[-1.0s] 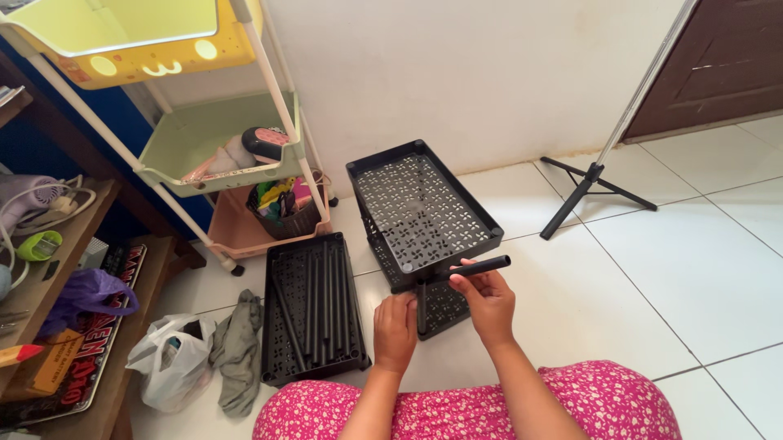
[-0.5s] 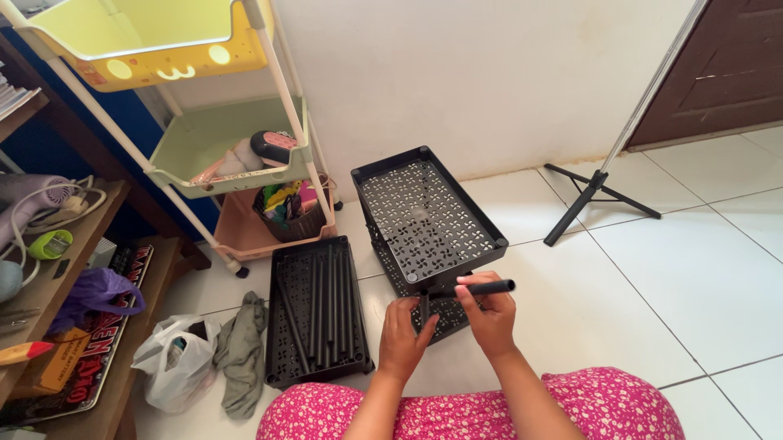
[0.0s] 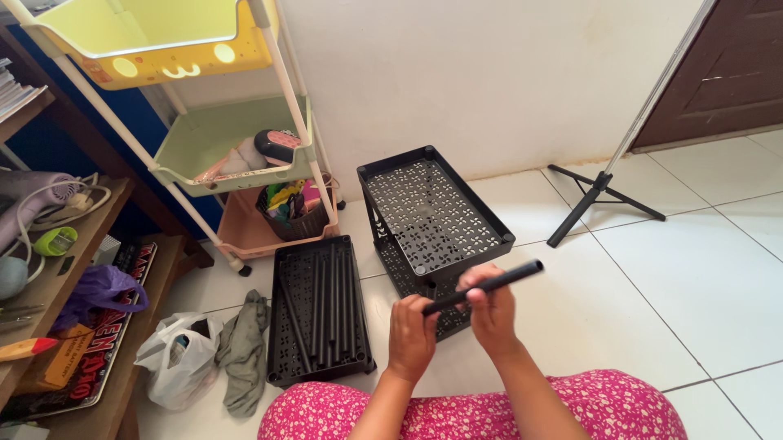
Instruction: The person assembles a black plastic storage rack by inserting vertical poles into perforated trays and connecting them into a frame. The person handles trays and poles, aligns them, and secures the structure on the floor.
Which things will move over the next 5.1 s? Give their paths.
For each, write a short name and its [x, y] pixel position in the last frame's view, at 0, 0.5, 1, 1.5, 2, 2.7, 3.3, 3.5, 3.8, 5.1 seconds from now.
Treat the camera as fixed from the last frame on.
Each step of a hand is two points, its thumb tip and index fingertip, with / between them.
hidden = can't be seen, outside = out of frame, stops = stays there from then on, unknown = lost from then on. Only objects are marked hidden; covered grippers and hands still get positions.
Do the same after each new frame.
black two-tray rack frame: [433, 230] [433, 230] [433, 230] [433, 230] [433, 230] [429, 231] [439, 229] [445, 228] [460, 237] [461, 252]
black plastic pole: [483, 287] [327, 278] hidden hidden hidden hidden hidden hidden hidden hidden
black plastic pole: [429, 311] [429, 311] [429, 311] [429, 311] [429, 311] [430, 313] [438, 304] [444, 298] [453, 288] [474, 297]
left hand: [437, 311]/[428, 301] [339, 319]/[319, 301] [346, 319]/[340, 302] [356, 320]/[345, 313] [330, 318]/[305, 319] [434, 336]/[426, 313] [438, 346]/[429, 324] [434, 336]/[427, 323] [420, 324]/[412, 315] [420, 317]/[417, 296]
right hand: [475, 289]/[472, 278] [440, 297]/[443, 272] [426, 311]/[443, 270] [429, 307]/[466, 269] [430, 307]/[467, 269] [431, 313]/[439, 294] [441, 299]/[455, 269] [451, 287]/[465, 260] [468, 277]/[484, 252] [437, 309]/[436, 286]

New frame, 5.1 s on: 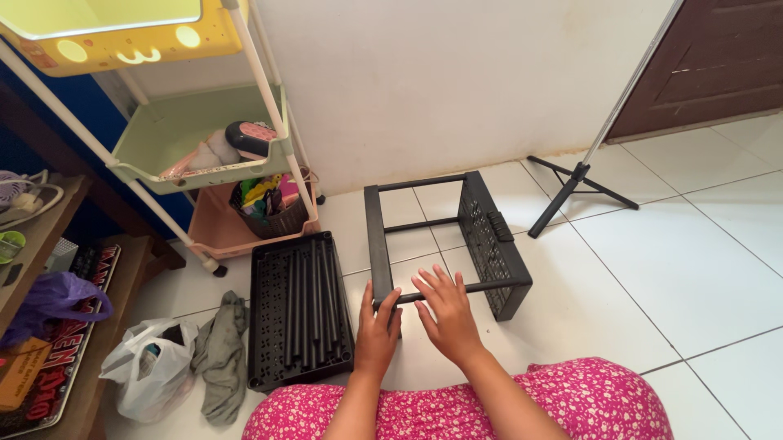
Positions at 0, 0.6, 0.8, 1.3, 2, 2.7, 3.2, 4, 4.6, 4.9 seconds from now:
black plastic pole: [456, 290] [454, 291] [455, 294] [454, 295] [453, 297] [452, 298] [451, 294] [430, 265] [319, 297] hidden
left hand: [402, 312]/[398, 291] [399, 310]/[387, 286] [398, 310]/[388, 286] [397, 310]/[386, 287] [393, 314]/[377, 286] [393, 313]/[375, 287] [390, 311]/[373, 286] [377, 307]/[371, 287] [328, 311]/[315, 308] [330, 316]/[313, 309]
right hand: [419, 304]/[418, 280] [417, 303]/[414, 290] [418, 305]/[415, 290] [404, 311]/[404, 290] [392, 309]/[390, 289] [387, 310]/[388, 290] [389, 311]/[390, 290] [381, 305]/[360, 268] [406, 281]/[406, 254] [386, 290]/[394, 273]

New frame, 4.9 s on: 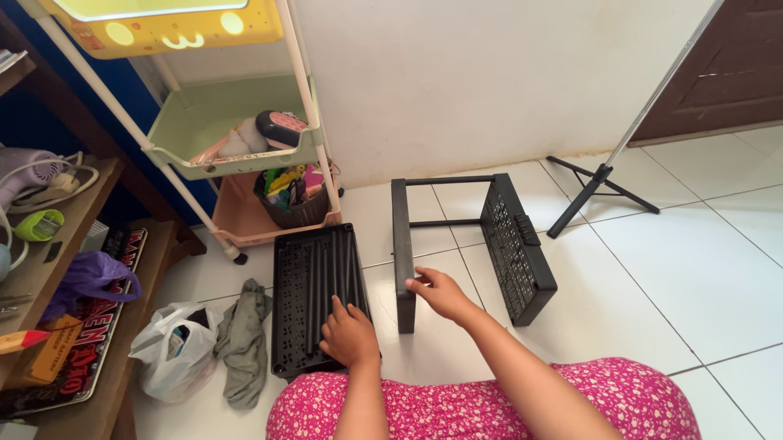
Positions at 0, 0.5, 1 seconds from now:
black two-tray rack frame: [469, 247] [471, 243] [486, 239]
left hand: [351, 307]/[334, 299] [355, 309]/[336, 301] [405, 296]/[392, 272]
right hand: [408, 284]/[415, 268] [404, 292]/[408, 276] [410, 321]/[411, 296]

